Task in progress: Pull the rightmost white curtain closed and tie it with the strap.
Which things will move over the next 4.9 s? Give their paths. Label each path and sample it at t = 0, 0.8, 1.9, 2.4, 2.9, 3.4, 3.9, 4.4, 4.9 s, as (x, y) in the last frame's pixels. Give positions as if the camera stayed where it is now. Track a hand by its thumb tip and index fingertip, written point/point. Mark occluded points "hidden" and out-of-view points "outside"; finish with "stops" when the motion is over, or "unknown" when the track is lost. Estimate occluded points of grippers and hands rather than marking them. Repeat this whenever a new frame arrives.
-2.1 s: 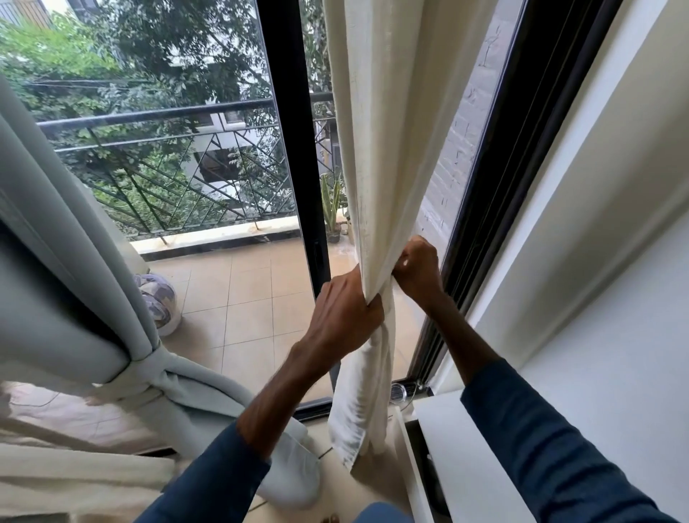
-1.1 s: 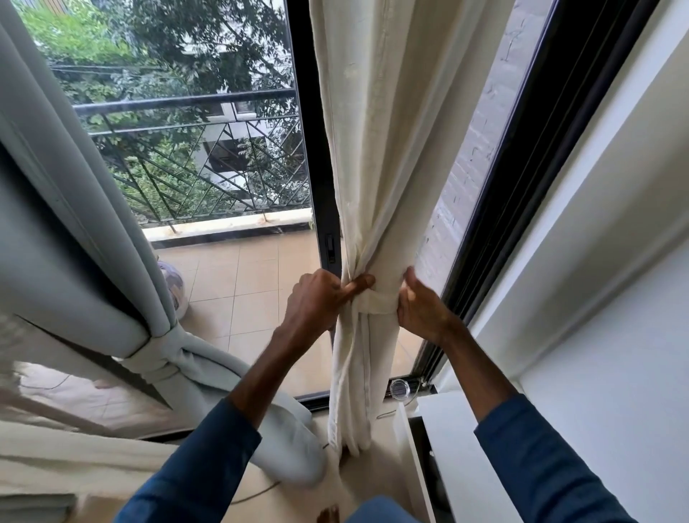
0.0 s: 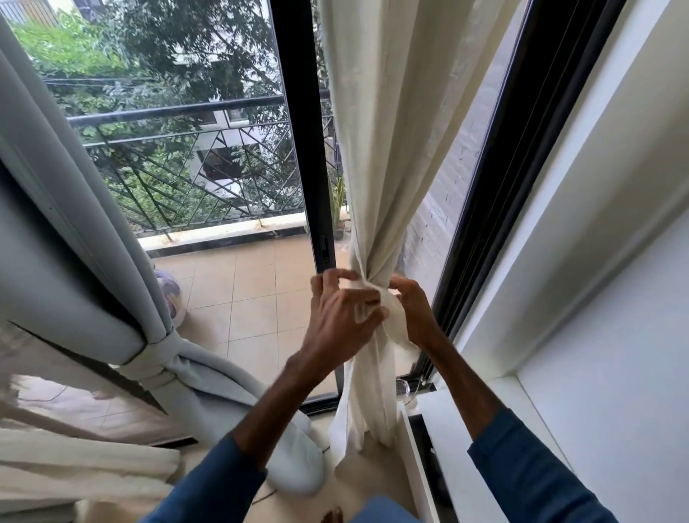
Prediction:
white curtain: (385, 199) (371, 204) (388, 207) (382, 203) (383, 198) (372, 198) (374, 204) (379, 208) (384, 207)
white fabric curtain strap: (388, 305) (400, 294) (375, 311) (372, 293) (358, 283) (368, 283) (368, 280) (374, 291) (379, 306)
left hand: (384, 312)/(379, 303) (378, 274)/(368, 303) (376, 295)/(373, 296) (365, 290)/(351, 310) (347, 290)/(341, 281) (354, 283)/(356, 274) (354, 275)/(347, 268) (363, 280)/(350, 278) (371, 296)/(364, 283)
right hand: (367, 297)/(364, 291) (416, 290)/(414, 289) (374, 292)/(368, 291) (361, 304)/(357, 294) (357, 282)/(358, 284) (360, 291)/(360, 299) (359, 291)/(364, 306) (368, 303)/(362, 298) (370, 322)/(365, 308)

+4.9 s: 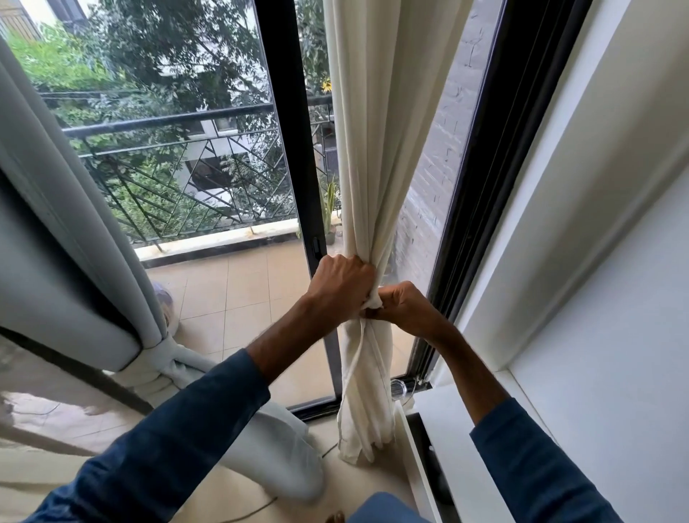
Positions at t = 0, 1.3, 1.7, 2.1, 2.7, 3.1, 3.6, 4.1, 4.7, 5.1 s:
white curtain: (374, 205) (381, 202) (390, 207) (388, 215) (395, 213) (403, 212) (406, 209) (441, 182) (499, 189) (439, 198)
white fabric curtain strap: (372, 301) (385, 283) (389, 288) (381, 294) (382, 290) (387, 289) (380, 281) (443, 249) (486, 251) (435, 260)
left hand: (365, 291)/(357, 279) (370, 284)/(372, 279) (370, 308)/(376, 301) (376, 302)/(376, 294) (372, 303)/(375, 290) (379, 298)/(376, 286) (380, 282)/(368, 263) (432, 262)/(424, 238) (429, 294)/(426, 273) (434, 301)/(426, 266)
right hand: (364, 317)/(359, 304) (376, 301)/(373, 293) (388, 310)/(384, 299) (381, 306)/(383, 299) (375, 304)/(378, 297) (381, 309)/(377, 293) (373, 296)/(389, 305) (445, 255)/(448, 257) (485, 270)/(491, 275) (442, 285)/(452, 292)

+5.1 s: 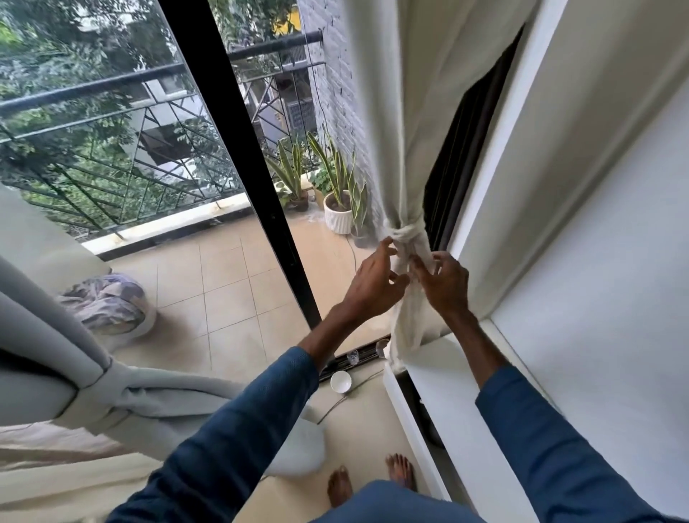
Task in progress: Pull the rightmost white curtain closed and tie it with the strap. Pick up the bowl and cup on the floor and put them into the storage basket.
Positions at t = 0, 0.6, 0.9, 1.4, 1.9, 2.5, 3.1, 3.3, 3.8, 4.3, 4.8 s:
white curtain: (407, 156) (381, 201) (398, 385) stops
white fabric curtain strap: (405, 232) (379, 257) (380, 262) (380, 262) (380, 262) hidden hidden hidden hidden hidden hidden
small white bowl: (340, 382) (340, 382) (340, 382) (340, 382) (340, 382) (340, 382) (340, 381) (339, 382) (335, 410) (361, 514) outside
left hand: (408, 276)/(397, 238) (365, 289)/(369, 290) (349, 320)/(352, 300) (299, 394)/(304, 386) (304, 398)/(308, 394) (314, 398)/(317, 397) (318, 399)/(320, 399) (314, 400)/(316, 400) (329, 404)/(324, 414) (351, 476)/(348, 493) outside
right hand: (416, 256)/(428, 261) (386, 316)/(381, 340) (347, 364)/(341, 371) (322, 398)/(316, 403) (330, 399)/(324, 400) (342, 408)/(340, 410) (344, 386)/(345, 395) (344, 389)/(344, 394) (340, 423)/(335, 434) outside outside

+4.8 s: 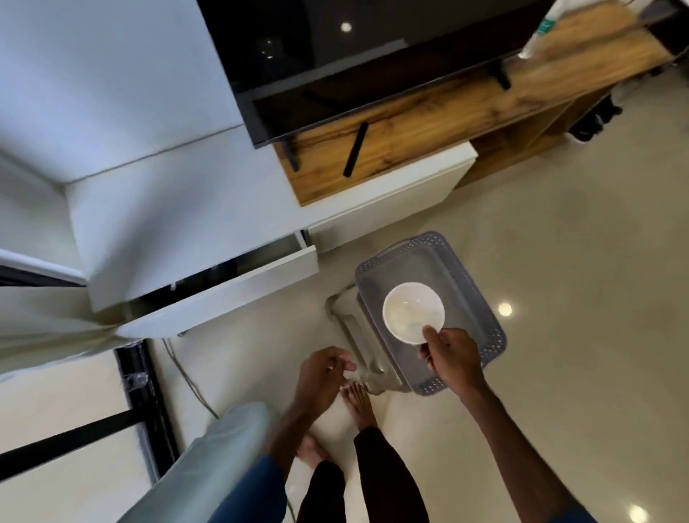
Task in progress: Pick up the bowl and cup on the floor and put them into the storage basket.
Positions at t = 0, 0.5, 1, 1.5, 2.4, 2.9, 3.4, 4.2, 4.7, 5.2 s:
small white bowl: (413, 313) (401, 285) (386, 284) stops
small clear glass cup: (135, 381) (135, 381) (135, 381) (135, 381) (135, 381) (135, 381) (133, 380) (169, 371) (220, 377) (346, 320)
left hand: (338, 361)/(350, 362) (372, 322)/(377, 316) (338, 352)/(348, 348) (274, 388)/(292, 385) (121, 443)/(131, 441) (132, 430)/(138, 429) (150, 415)/(156, 412) (161, 424)/(164, 422) (200, 417)/(211, 414) (323, 375)/(331, 374)
right hand: (427, 327)/(421, 353) (411, 298)/(409, 311) (397, 292)/(394, 307) (329, 336)/(333, 361) (130, 377)/(140, 380) (159, 393)/(165, 396) (124, 385)/(142, 381) (162, 379)/(169, 388) (207, 386)/(212, 407) (350, 323)/(352, 354)

